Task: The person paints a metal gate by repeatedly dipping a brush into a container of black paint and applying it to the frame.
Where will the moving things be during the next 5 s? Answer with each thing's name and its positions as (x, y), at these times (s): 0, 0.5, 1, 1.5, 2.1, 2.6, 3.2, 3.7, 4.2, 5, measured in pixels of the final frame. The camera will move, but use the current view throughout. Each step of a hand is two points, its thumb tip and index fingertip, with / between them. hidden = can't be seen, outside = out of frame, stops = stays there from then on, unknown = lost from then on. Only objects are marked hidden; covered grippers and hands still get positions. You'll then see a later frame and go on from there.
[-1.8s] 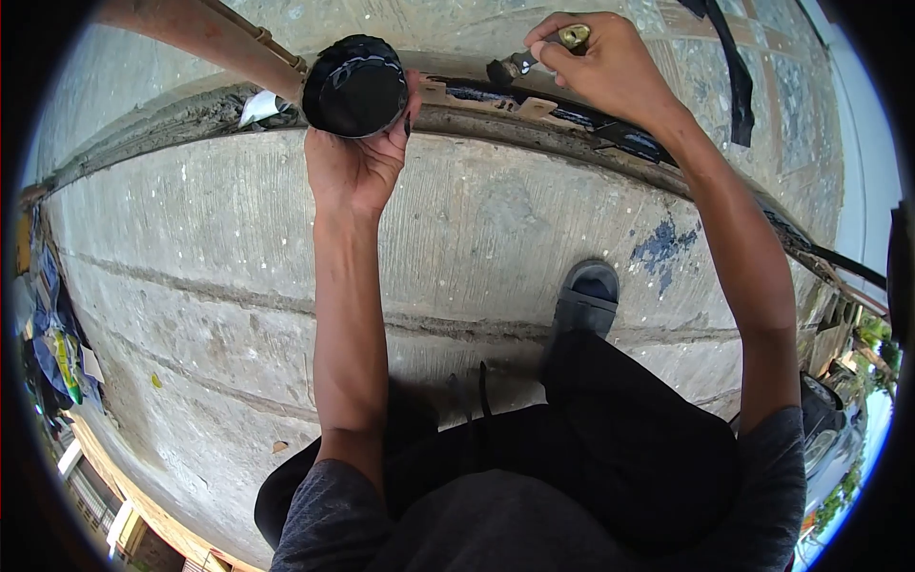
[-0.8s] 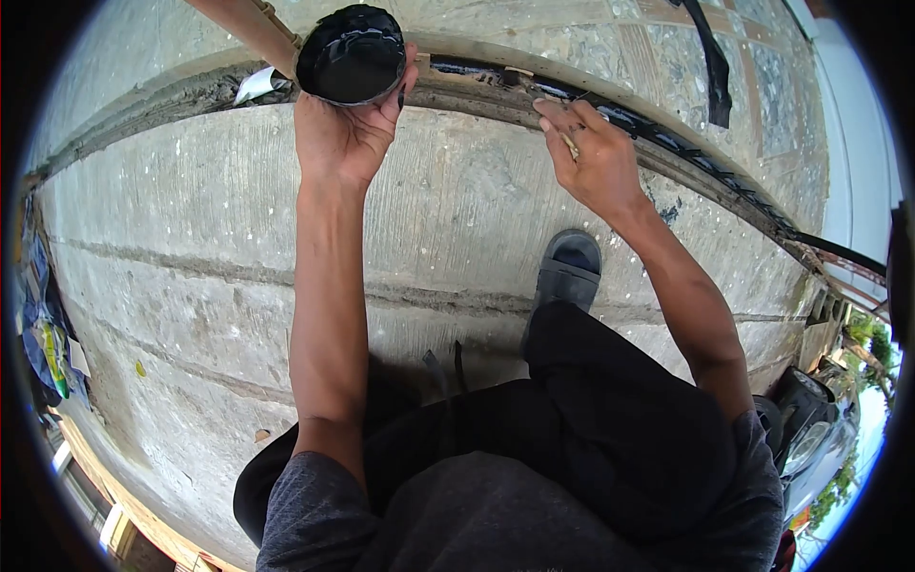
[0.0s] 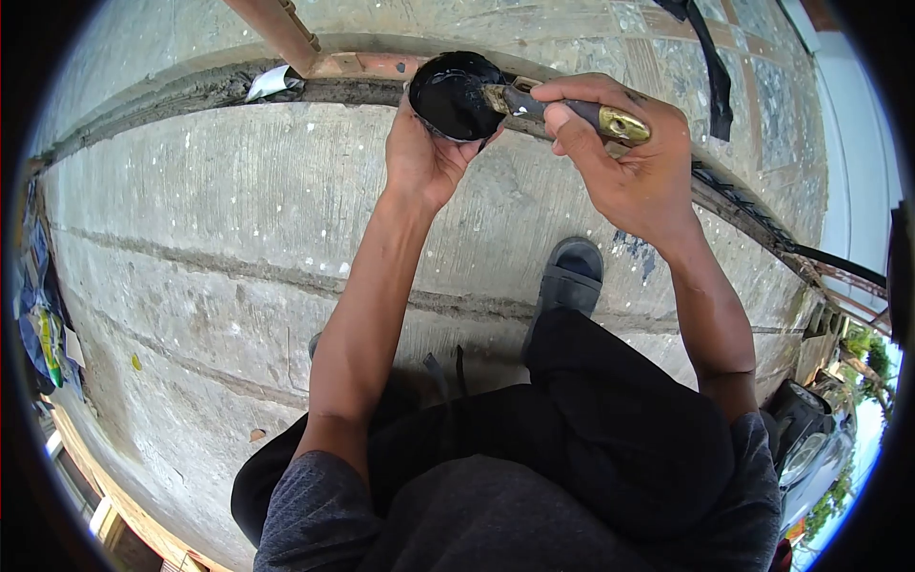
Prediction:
small black paint container: (456, 97) (461, 91) (405, 64) (340, 66) (341, 64) (339, 64) (327, 128) (331, 91) (289, 161) (338, 224)
paintbrush with grey and gold handle: (550, 109) (558, 97) (590, 27) (530, 65) (518, 48) (525, 37) (452, 38) (527, 34) (576, 47) (607, 57)
left hand: (418, 84)/(461, 72) (429, 80)/(470, 71) (377, 62)/(421, 45) (320, 66)/(352, 45) (321, 63)/(354, 42) (319, 62)/(352, 41) (307, 117)/(339, 88) (306, 71)/(351, 44) (260, 134)/(314, 102) (312, 195)/(355, 155)
right hand: (558, 115)/(548, 97) (583, 112)/(571, 93) (633, 34)/(615, 34) (530, 58)/(529, 54) (544, 40)/(532, 36) (546, 28)/(536, 28) outside/(491, 4) (543, 7)/(545, 19) (583, 19)/(584, 31) (630, 53)/(627, 59)

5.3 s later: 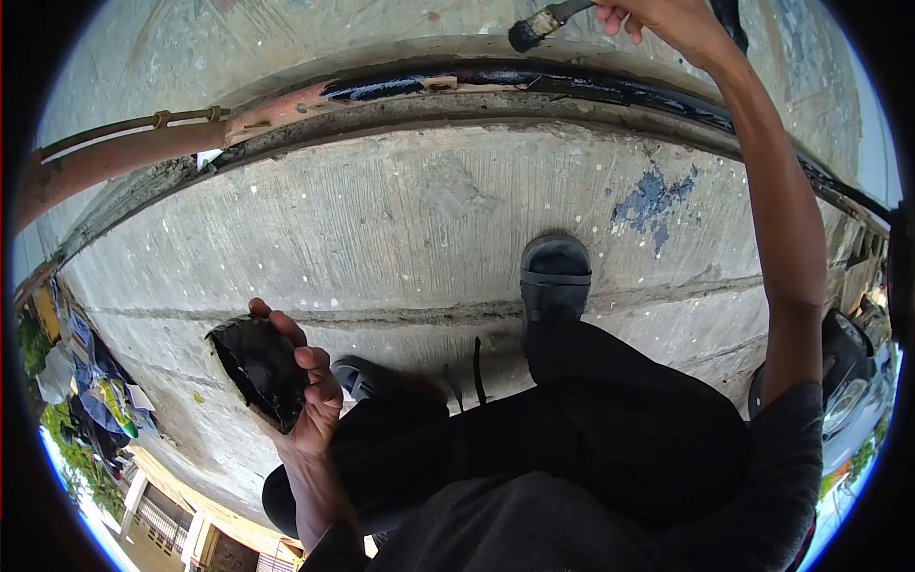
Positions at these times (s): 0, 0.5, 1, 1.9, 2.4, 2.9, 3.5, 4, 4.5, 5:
small black paint container: (259, 372) (266, 381) (169, 268) (189, 271) (199, 258) (195, 258) (190, 271) (195, 273) (199, 269) (194, 275)
paintbrush with grey and gold handle: (566, 10) (550, 24) (533, 155) (517, 160) (651, 142) (639, 154) (480, 105) (548, 97) (507, 145) (467, 175)
left hand: (231, 352)/(252, 296) (240, 363)/(256, 309) (149, 270)/(162, 213) (170, 275)/(178, 235) (178, 260)/(192, 222) (179, 259)/(186, 224) (173, 275)/(180, 232) (177, 273)/(187, 233) (181, 269)/(191, 230) (174, 275)/(183, 236)
right hand: outside (593, 21)/(575, 14) (530, 201)/(518, 177) (521, 195)/(513, 172) (662, 143)/(649, 126) (635, 165)/(630, 147) (513, 101)/(494, 91) (555, 102)/(541, 92) (514, 159)/(502, 142) (470, 201)/(455, 179)

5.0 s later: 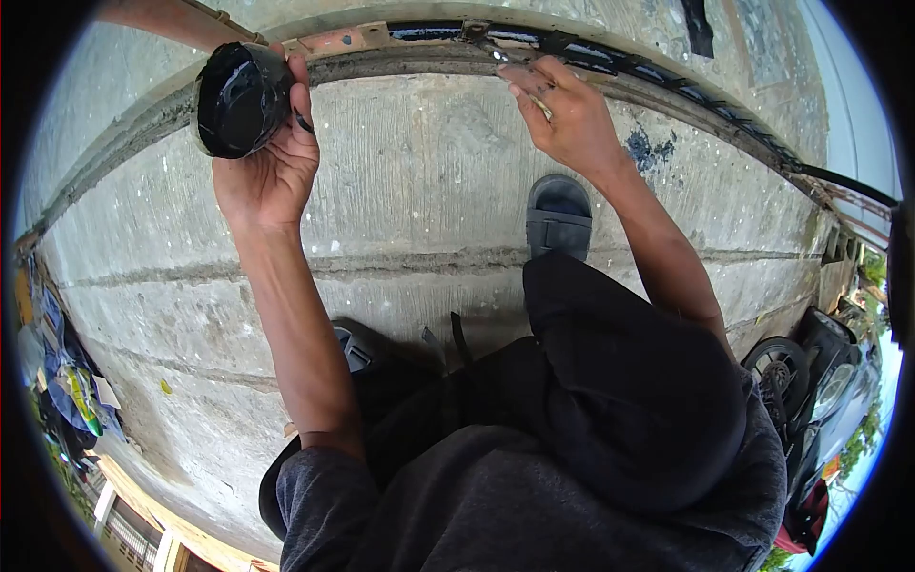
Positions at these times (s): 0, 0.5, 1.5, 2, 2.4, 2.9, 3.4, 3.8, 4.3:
small black paint container: (244, 100) (251, 97) (256, 98) (277, 101) (343, 93) (371, 89) (413, 62) (319, 75) (325, 76)
paintbrush with grey and gold handle: (510, 67) (503, 48) (509, 55) (508, 61) (532, 29) (438, 80) (541, 64) (548, 75) (571, 80)
left hand: (222, 96)/(257, 53) (230, 94)/(267, 52) (237, 95)/(272, 56) (258, 99)/(288, 62) (313, 95)/(349, 63) (331, 89)/(372, 61) (376, 58)/(420, 36) (300, 74)/(337, 47) (306, 74)/(342, 46)
right hand: (511, 88)/(500, 70) (512, 67)/(504, 51) (521, 73)/(511, 60) (511, 72)/(500, 57) (574, 50)/(565, 25) (486, 113)/(470, 72) (591, 104)/(583, 65) (561, 93)/(555, 73) (563, 88)/(561, 72)

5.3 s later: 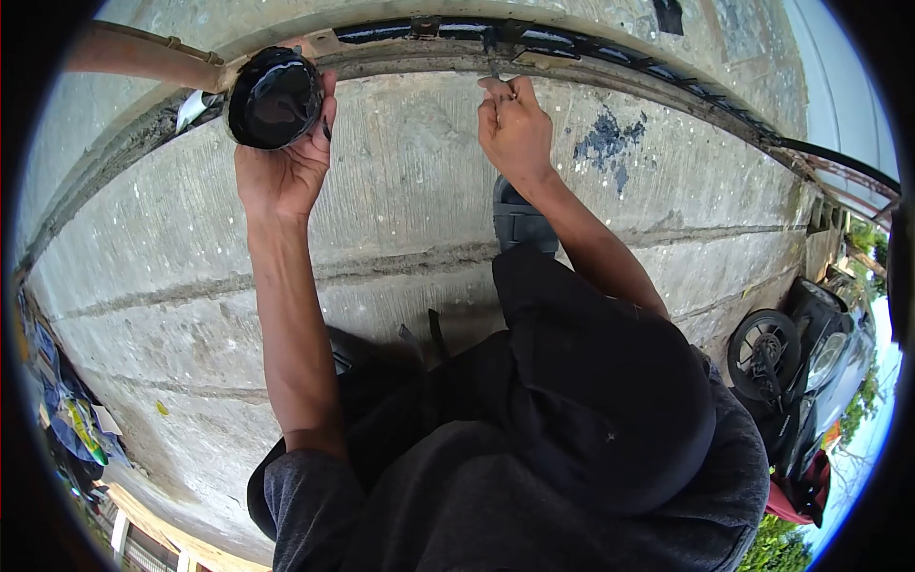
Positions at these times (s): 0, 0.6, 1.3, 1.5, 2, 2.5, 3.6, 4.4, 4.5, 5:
small black paint container: (274, 97) (276, 100) (277, 87) (266, 13) outside (280, 19) (330, 81) (196, 130) (196, 130) (203, 127)
paintbrush with grey and gold handle: (496, 77) (516, 87) (502, 30) (497, 13) outside outside (414, 100) outside outside outside
left hand: (251, 96)/(288, 64) (257, 97)/(290, 65) (251, 79)/(289, 43) (240, 8)/outside outside (249, 9)/outside (309, 66)/(358, 67) (181, 113)/(218, 90) (180, 113)/(217, 90) (187, 109)/(224, 88)
right hand: (489, 103)/(479, 87) (525, 112)/(518, 99) outside outside outside outside (473, 115)/(452, 97) outside outside outside

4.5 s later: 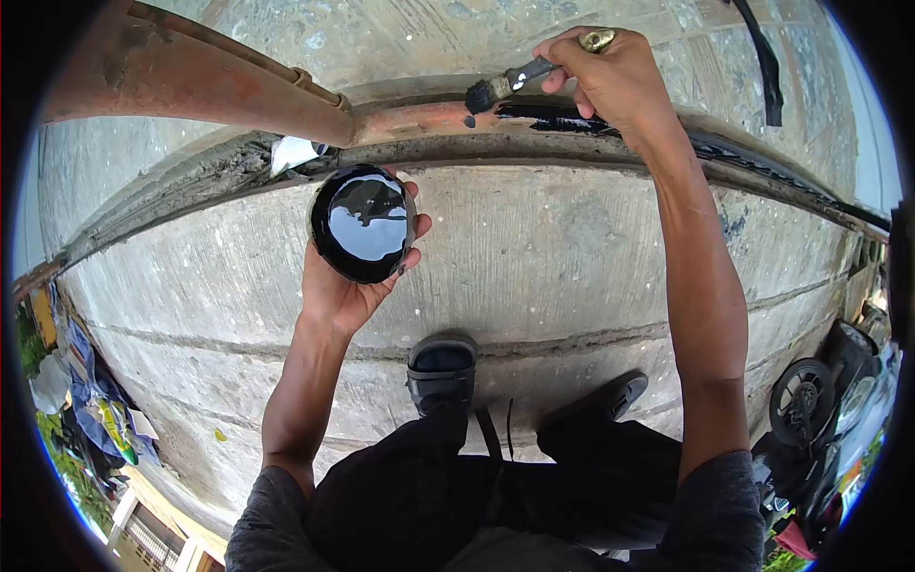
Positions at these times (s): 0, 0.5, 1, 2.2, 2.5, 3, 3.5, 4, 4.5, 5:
small black paint container: (362, 223) (370, 219) (374, 247) (417, 267) (410, 266) (372, 252) (372, 268) (363, 266) (376, 268) (373, 268)
paintbrush with grey and gold handle: (535, 70) (534, 79) (596, 77) (647, 201) (648, 201) (623, 192) (599, 191) (605, 183) (625, 195) (587, 180)
left hand: (330, 193)/(390, 172) (337, 186)/(398, 170) (336, 208)/(408, 192) (393, 232)/(455, 211) (387, 231)/(448, 209) (353, 235)/(410, 185) (350, 244)/(411, 197) (333, 236)/(401, 196) (335, 233)/(413, 199) (333, 233)/(411, 200)
right hand: (557, 52)/(550, 60) (560, 49)/(559, 61) (619, 43)/(619, 59) (644, 226)/(652, 209) (639, 229)/(652, 208) (614, 225)/(628, 203) (596, 217)/(590, 202) (596, 207)/(585, 197) (605, 218)/(602, 206) (580, 213)/(589, 190)

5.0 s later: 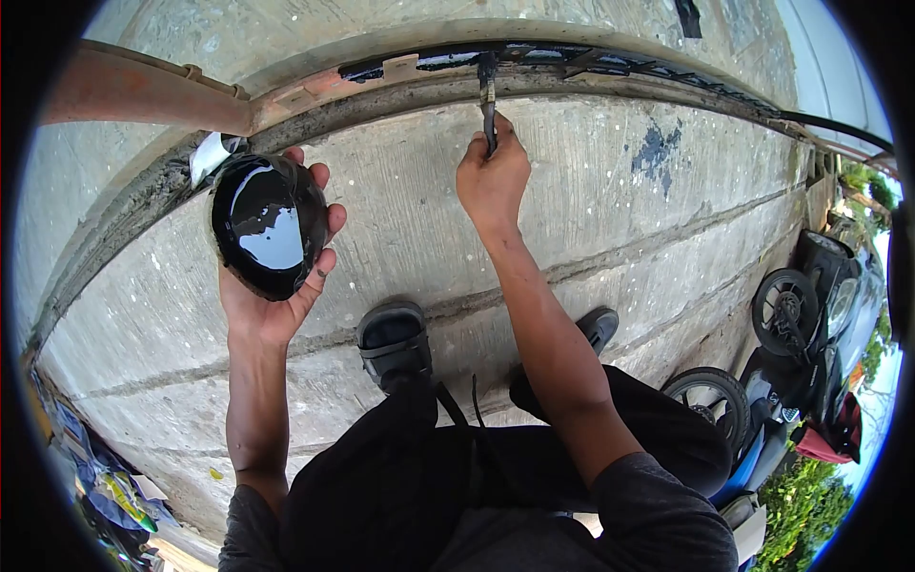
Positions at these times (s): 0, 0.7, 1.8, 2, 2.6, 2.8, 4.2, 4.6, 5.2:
small black paint container: (267, 226) (262, 226) (299, 218) (299, 221) (291, 220) (290, 218) hidden (308, 200) (296, 209)
paintbrush with grey and gold handle: (488, 104) (499, 109) (517, 111) (471, 109) (515, 110) (565, 127) (616, 91) (606, 113) (599, 109)
left hand: (224, 198)/(294, 150) (223, 202)/(287, 153) (274, 190)/(328, 144) (274, 194)/(328, 145) (264, 189)/(320, 143) (267, 193)/(320, 144) unknown
right hand: (487, 138)/(493, 115) (499, 141)/(502, 121) (497, 135)/(501, 119) (482, 151)/(484, 124) (513, 141)/(515, 123) (553, 145)/(555, 134) (611, 119)/(617, 102) (598, 126)/(591, 115) (591, 118)/(583, 108)

